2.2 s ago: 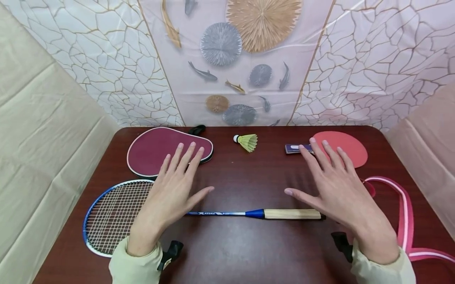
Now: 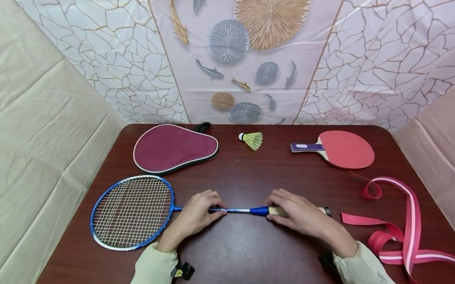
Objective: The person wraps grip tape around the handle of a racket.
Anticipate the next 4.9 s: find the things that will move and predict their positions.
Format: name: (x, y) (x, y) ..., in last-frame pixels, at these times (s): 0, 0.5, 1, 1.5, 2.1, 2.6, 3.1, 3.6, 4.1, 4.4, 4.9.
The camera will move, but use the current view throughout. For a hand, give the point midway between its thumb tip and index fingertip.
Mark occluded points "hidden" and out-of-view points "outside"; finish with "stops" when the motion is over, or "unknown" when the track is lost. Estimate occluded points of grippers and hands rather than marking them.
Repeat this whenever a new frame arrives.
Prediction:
blue and white badminton racket: (207, 210) (206, 207) (202, 205) (199, 184) (192, 173) (192, 171) (190, 174) stops
pink-red grip tape: (413, 229) (413, 229) (413, 229) (413, 229) (413, 229) (413, 229) (413, 229) (413, 229) (413, 229) (412, 249) (410, 250)
left hand: (232, 210) (231, 208) (228, 206) (225, 189) (249, 188) (257, 190) stops
right hand: (270, 211) (270, 208) (268, 208) (269, 199) (263, 194) (263, 196) (263, 198) (303, 192) (347, 210) (350, 218) (350, 218)

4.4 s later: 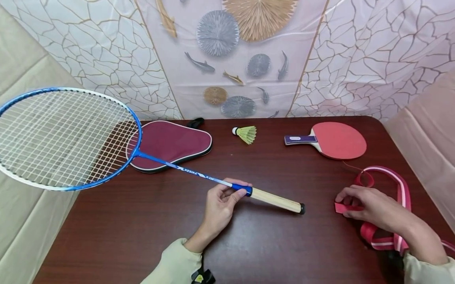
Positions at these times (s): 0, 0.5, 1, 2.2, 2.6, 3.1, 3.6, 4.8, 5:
pink-red grip tape: (400, 236) (398, 237) (399, 239) (404, 242) (372, 233) (367, 222) (378, 230) (371, 228) (374, 228)
right hand: (343, 209) (343, 208) (331, 198) (277, 206) (263, 197) (259, 193) stops

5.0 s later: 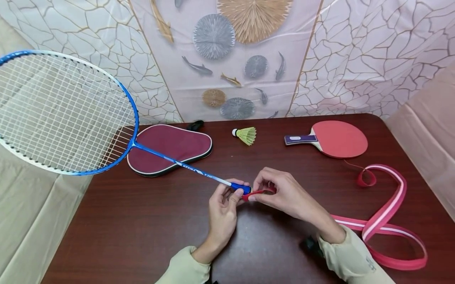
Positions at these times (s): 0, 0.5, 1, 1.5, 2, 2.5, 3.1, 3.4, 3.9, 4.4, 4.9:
right hand: (257, 194) (259, 193) (260, 196) (262, 187) (258, 187) (256, 186) stops

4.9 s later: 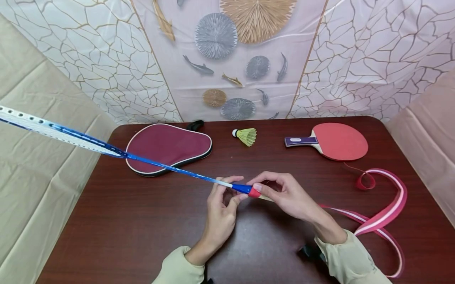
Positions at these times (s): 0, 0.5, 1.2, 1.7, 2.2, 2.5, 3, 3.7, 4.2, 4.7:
blue and white badminton racket: (174, 170) (175, 166) (176, 170) (176, 173) (179, 174) (183, 168) (178, 172) (178, 173) stops
pink-red grip tape: (370, 226) (371, 225) (370, 224) (370, 225) (374, 227) (373, 227) (372, 226) (362, 220) stops

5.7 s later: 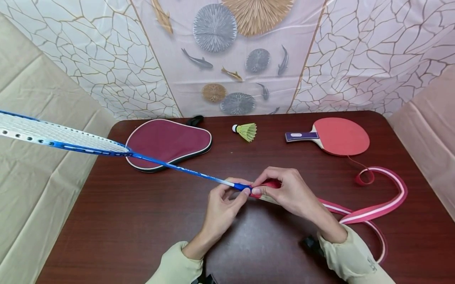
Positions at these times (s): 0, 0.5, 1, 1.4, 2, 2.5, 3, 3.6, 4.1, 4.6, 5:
blue and white badminton racket: (178, 169) (179, 173) (181, 173) (181, 180) (181, 176) (177, 175) (171, 173) (172, 176) (176, 177) (175, 181) (175, 183)
pink-red grip tape: (361, 215) (360, 215) (359, 210) (355, 210) (348, 209) (340, 205) (332, 197) (331, 196) (339, 197) stops
left hand: (255, 186) (258, 191) (259, 193) (260, 195) (258, 191) (253, 188) (254, 185) (255, 189) (259, 194) stops
right hand: (258, 188) (264, 188) (269, 184) (267, 183) (262, 184) (259, 181) (258, 179) (257, 185) (266, 188) stops

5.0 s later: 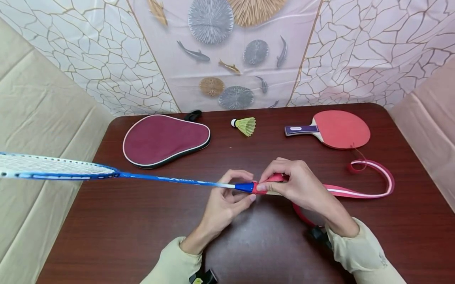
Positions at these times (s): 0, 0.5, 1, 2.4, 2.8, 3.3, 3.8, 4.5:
blue and white badminton racket: (173, 180) (173, 178) (172, 184) (176, 178) (180, 163) (177, 171) (175, 170) (174, 177)

